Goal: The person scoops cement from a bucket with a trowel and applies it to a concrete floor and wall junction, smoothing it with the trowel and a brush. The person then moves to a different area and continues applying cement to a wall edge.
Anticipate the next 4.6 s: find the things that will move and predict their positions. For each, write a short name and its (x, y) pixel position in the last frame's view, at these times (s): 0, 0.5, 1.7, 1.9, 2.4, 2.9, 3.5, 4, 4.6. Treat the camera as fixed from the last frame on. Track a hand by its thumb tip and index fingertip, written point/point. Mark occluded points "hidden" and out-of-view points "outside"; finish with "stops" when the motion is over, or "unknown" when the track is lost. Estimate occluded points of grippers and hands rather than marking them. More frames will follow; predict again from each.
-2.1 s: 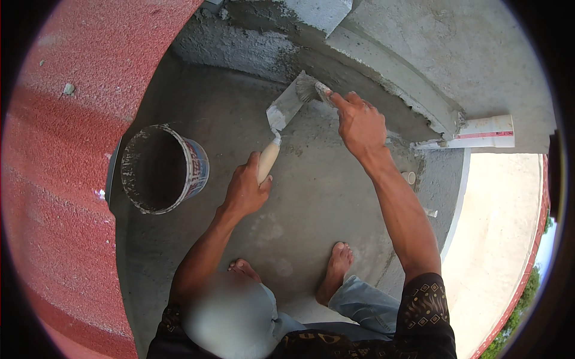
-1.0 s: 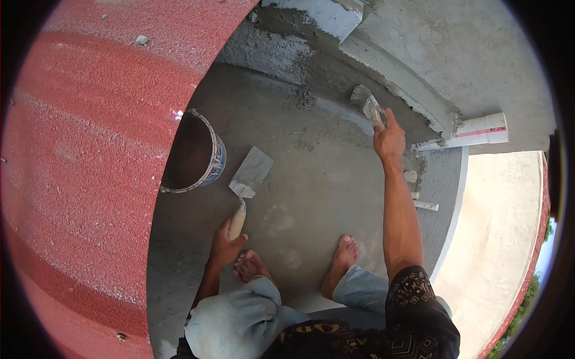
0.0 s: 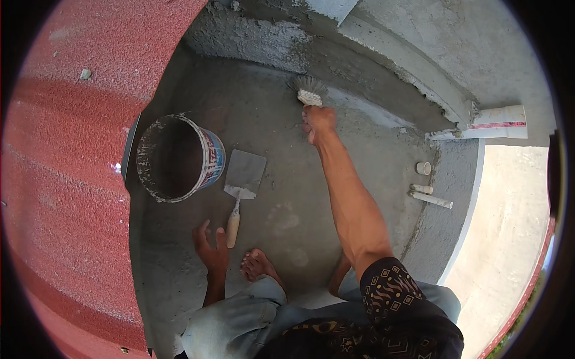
paint brush: (309, 97) (337, 107) (304, 94) (294, 90) (295, 78) (320, 66) (297, 98) (277, 79) (300, 60)
left hand: (220, 230)/(209, 222) (231, 226)/(222, 216) (221, 233)/(220, 228) (224, 233)/(223, 228) (216, 238)/(215, 233) (215, 239)/(215, 234) (213, 242)/(213, 238) (216, 243)/(215, 239) (220, 242)/(219, 238)
right hand: (304, 108)/(304, 109) (360, 115)/(344, 105) (313, 103)/(300, 100) (301, 102)/(290, 98) (303, 92)/(291, 86) (325, 80)/(320, 74) (306, 111)/(297, 108) (282, 92)/(272, 88) (307, 75)/(298, 65)

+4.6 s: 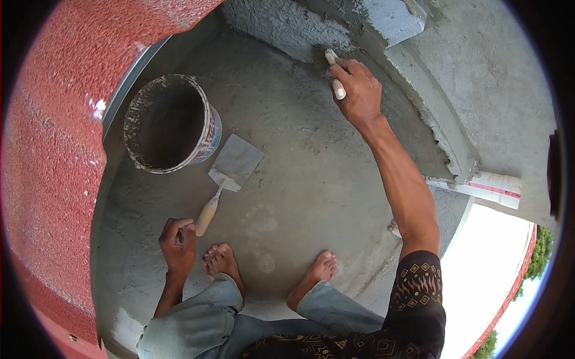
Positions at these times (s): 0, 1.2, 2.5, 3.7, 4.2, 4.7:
paint brush: (333, 66) (310, 102) (351, 96) (303, 68) (347, 109) (316, 84)
left hand: (190, 227)/(191, 223) (193, 220)/(193, 215) (191, 224)/(191, 219) (180, 189)/(172, 171) stops
right hand: (334, 83)/(329, 71) (309, 110)/(313, 103) (349, 113)/(352, 107) (294, 74)/(300, 65) (339, 118)/(343, 112) (303, 93)/(307, 86)

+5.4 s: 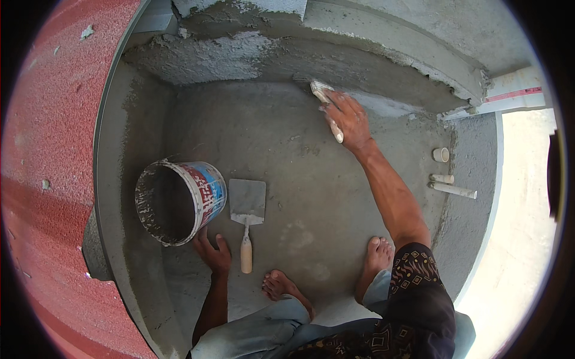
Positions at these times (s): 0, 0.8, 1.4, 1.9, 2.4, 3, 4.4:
paint brush: (323, 100) (351, 99) (331, 91) (320, 94) (371, 110) (364, 105) (428, 131)
right hand: (329, 114)/(327, 108) (344, 113)/(343, 106) (330, 105)/(329, 99) (318, 112)/(318, 105) (361, 121)/(360, 115) (358, 121)/(357, 115) (433, 143)/(425, 135)

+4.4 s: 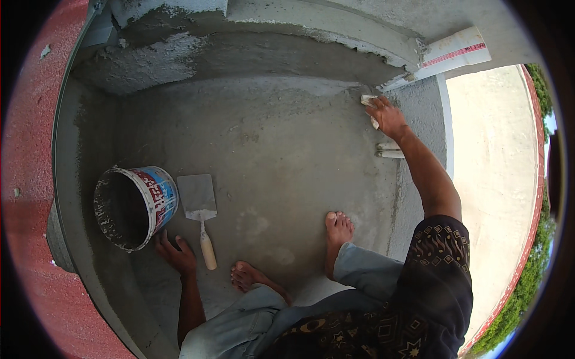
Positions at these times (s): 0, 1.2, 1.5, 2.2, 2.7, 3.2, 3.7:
paint brush: (368, 104) (323, 93) (369, 102) (315, 95) (363, 96) (371, 91) (390, 104)
right hand: (374, 115)/(366, 108) (334, 109)/(329, 102) (379, 115)/(370, 105) (322, 106)/(312, 100) (368, 109)/(364, 102) (377, 97)/(376, 94) (390, 102)/(391, 100)

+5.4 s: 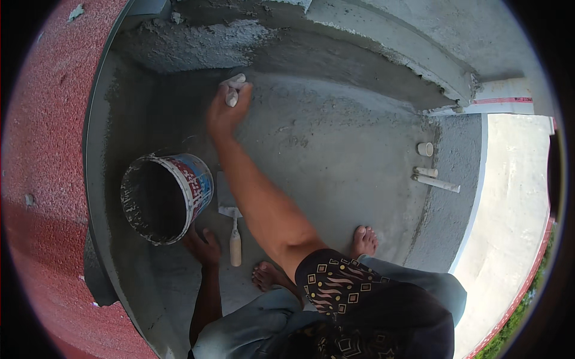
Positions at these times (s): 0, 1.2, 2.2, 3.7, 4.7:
paint brush: (234, 85) (256, 80) (301, 64) outside (447, 44)
left hand: (205, 231)/(190, 221) (203, 231)/(189, 222) (204, 233)/(188, 222) (202, 230)/(195, 224) (214, 247)/(207, 240)
right hand: (225, 88)/(230, 90) (248, 98)/(245, 89) (301, 86)/(299, 81) outside (449, 42)/(446, 38)

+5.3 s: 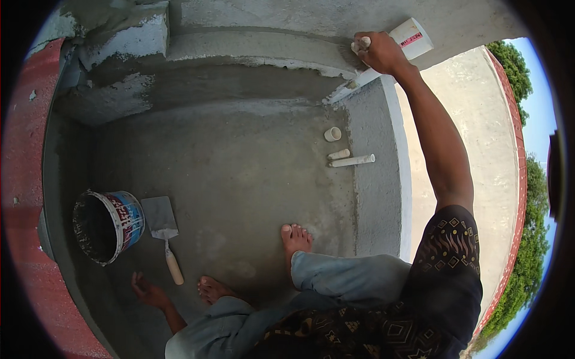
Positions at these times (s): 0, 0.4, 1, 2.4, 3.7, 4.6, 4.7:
paint brush: (360, 47) (354, 91) (276, 199) outside outside outside outside
plastic cement bucket: (107, 225) (107, 225) (138, 245) outside outside outside outside
left hand: (138, 276)/(134, 272) (104, 270)/(110, 257) (150, 280)/(136, 271) outside outside outside outside
right hand: (360, 49)/(361, 46) (372, 83)/(373, 83) (302, 156)/(300, 182) outside outside outside outside

